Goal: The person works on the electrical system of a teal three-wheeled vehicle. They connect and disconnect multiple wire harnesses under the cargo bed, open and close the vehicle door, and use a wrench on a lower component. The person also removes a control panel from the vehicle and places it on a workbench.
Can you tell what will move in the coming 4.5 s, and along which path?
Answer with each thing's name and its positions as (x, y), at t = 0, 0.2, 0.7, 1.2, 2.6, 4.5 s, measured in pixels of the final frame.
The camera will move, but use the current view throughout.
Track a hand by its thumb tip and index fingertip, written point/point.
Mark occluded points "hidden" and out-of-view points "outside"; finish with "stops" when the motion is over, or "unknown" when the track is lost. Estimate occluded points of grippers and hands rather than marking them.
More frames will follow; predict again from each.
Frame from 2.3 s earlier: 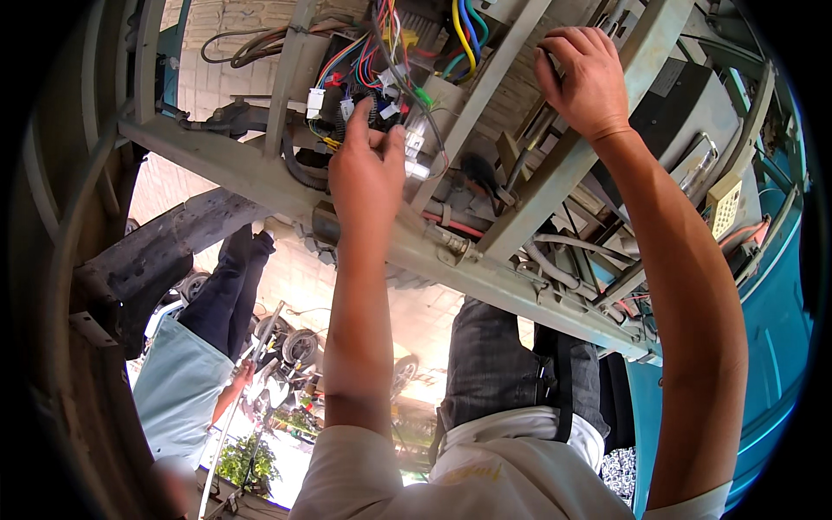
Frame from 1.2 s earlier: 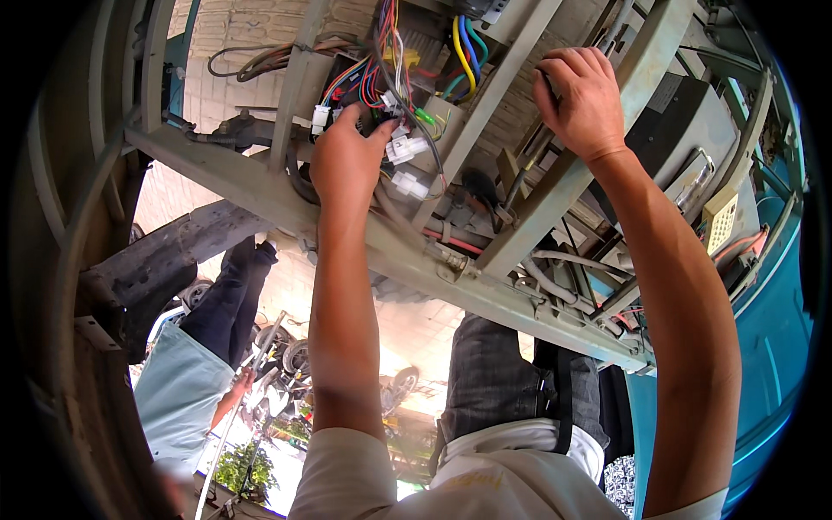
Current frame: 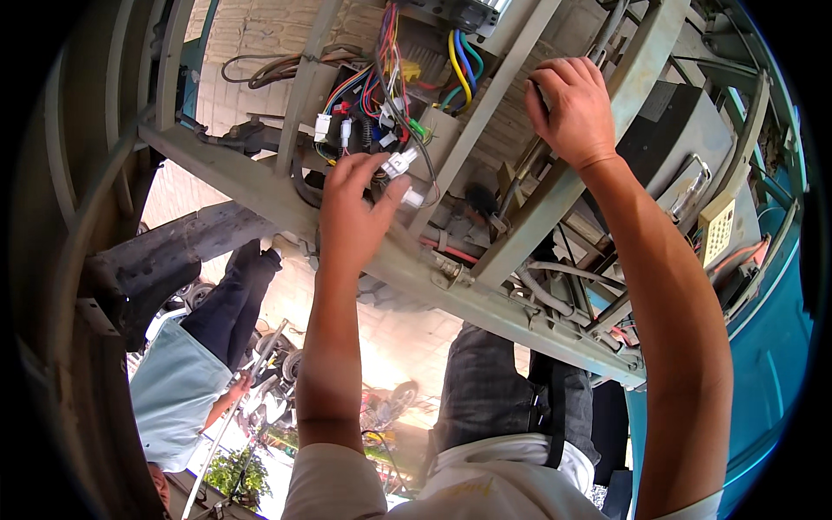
multicolored wire harness with connectors: (370, 112) (371, 109) (376, 99) (382, 62) (379, 91) (385, 97)
left hand: (392, 177)/(379, 157) (369, 131)/(367, 123) (363, 109)/(357, 86) (390, 80)/(377, 82) (433, 130)/(432, 102) (380, 74)/(394, 81)
right hand: (535, 84)/(541, 81) (536, 85)/(540, 81) (535, 87)/(540, 82) (532, 85)/(541, 88) (533, 87)/(535, 74) (408, 93)/(399, 88)

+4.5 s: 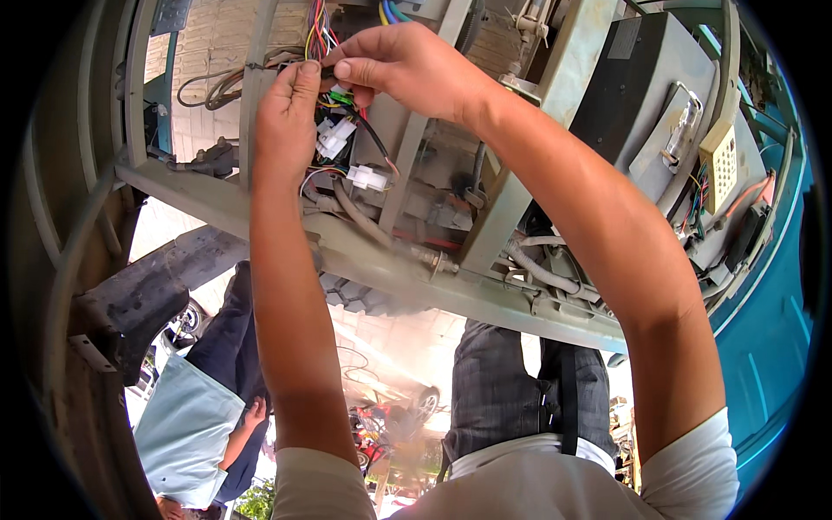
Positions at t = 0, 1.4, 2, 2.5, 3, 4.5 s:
multicolored wire harness with connectors: (326, 86) (346, 120) (318, 164) hidden hidden hidden
left hand: (311, 60)/(332, 67) (362, 70)/(357, 63) (271, 149)/(257, 129) (426, 355)/(426, 348) (483, 388)/(481, 383) (477, 427)/(473, 419)
right hand: (340, 72)/(335, 71) (382, 67)/(374, 62) (371, 95)/(364, 69) (414, 278)/(413, 263) (428, 327)/(435, 302) (533, 382)/(551, 355)

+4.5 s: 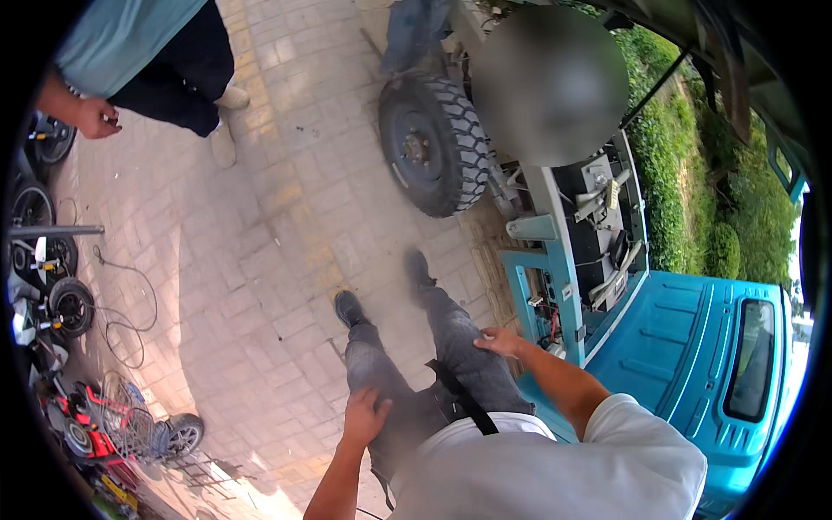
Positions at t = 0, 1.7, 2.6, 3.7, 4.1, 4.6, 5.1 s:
right hand: (475, 342)/(482, 332) (655, 490)/(654, 486) (628, 452)/(633, 447) (633, 445)/(636, 440) (676, 477)/(677, 468) (554, 481)/(558, 472) (531, 414)/(535, 400)

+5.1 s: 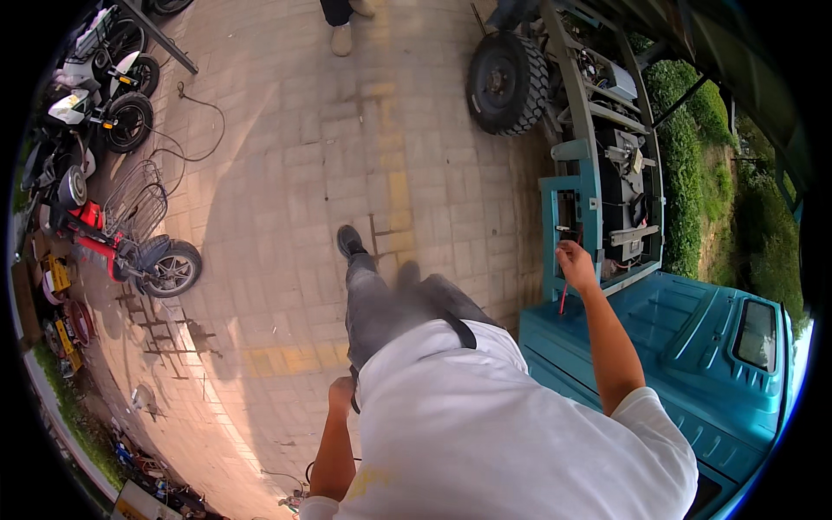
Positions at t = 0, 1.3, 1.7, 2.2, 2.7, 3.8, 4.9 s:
left hand: (349, 379)/(352, 381) (320, 327)/(325, 336) (358, 343)/(359, 353) (560, 339)/(554, 335) (667, 452)/(688, 436) (655, 455)/(652, 456) unknown
right hand: (557, 257)/(561, 251) (515, 293)/(518, 293) (529, 396)/(527, 394) (620, 495)/(621, 491) (610, 463)/(607, 463) (613, 430)/(617, 429) (615, 431)/(618, 432)

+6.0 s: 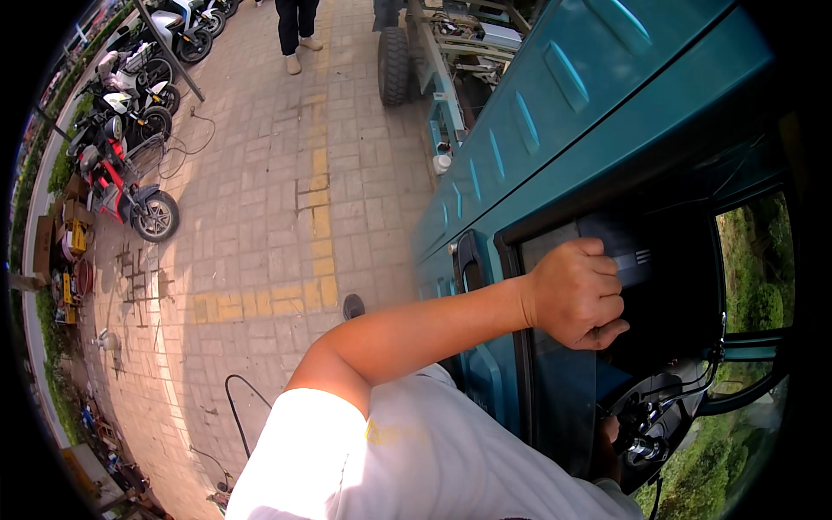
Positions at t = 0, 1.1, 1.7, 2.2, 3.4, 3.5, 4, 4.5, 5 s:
left hand: (609, 320)/(590, 310) (457, 290)/(468, 273) (300, 213)/(296, 214) (335, 179)/(330, 181) (453, 26)/(452, 31) (455, 28)/(453, 33) stops
right hand: (605, 417)/(607, 419) (706, 391)/(690, 370) (646, 352)/(655, 361) (621, 433)/(609, 408) (463, 36)/(465, 39) stops

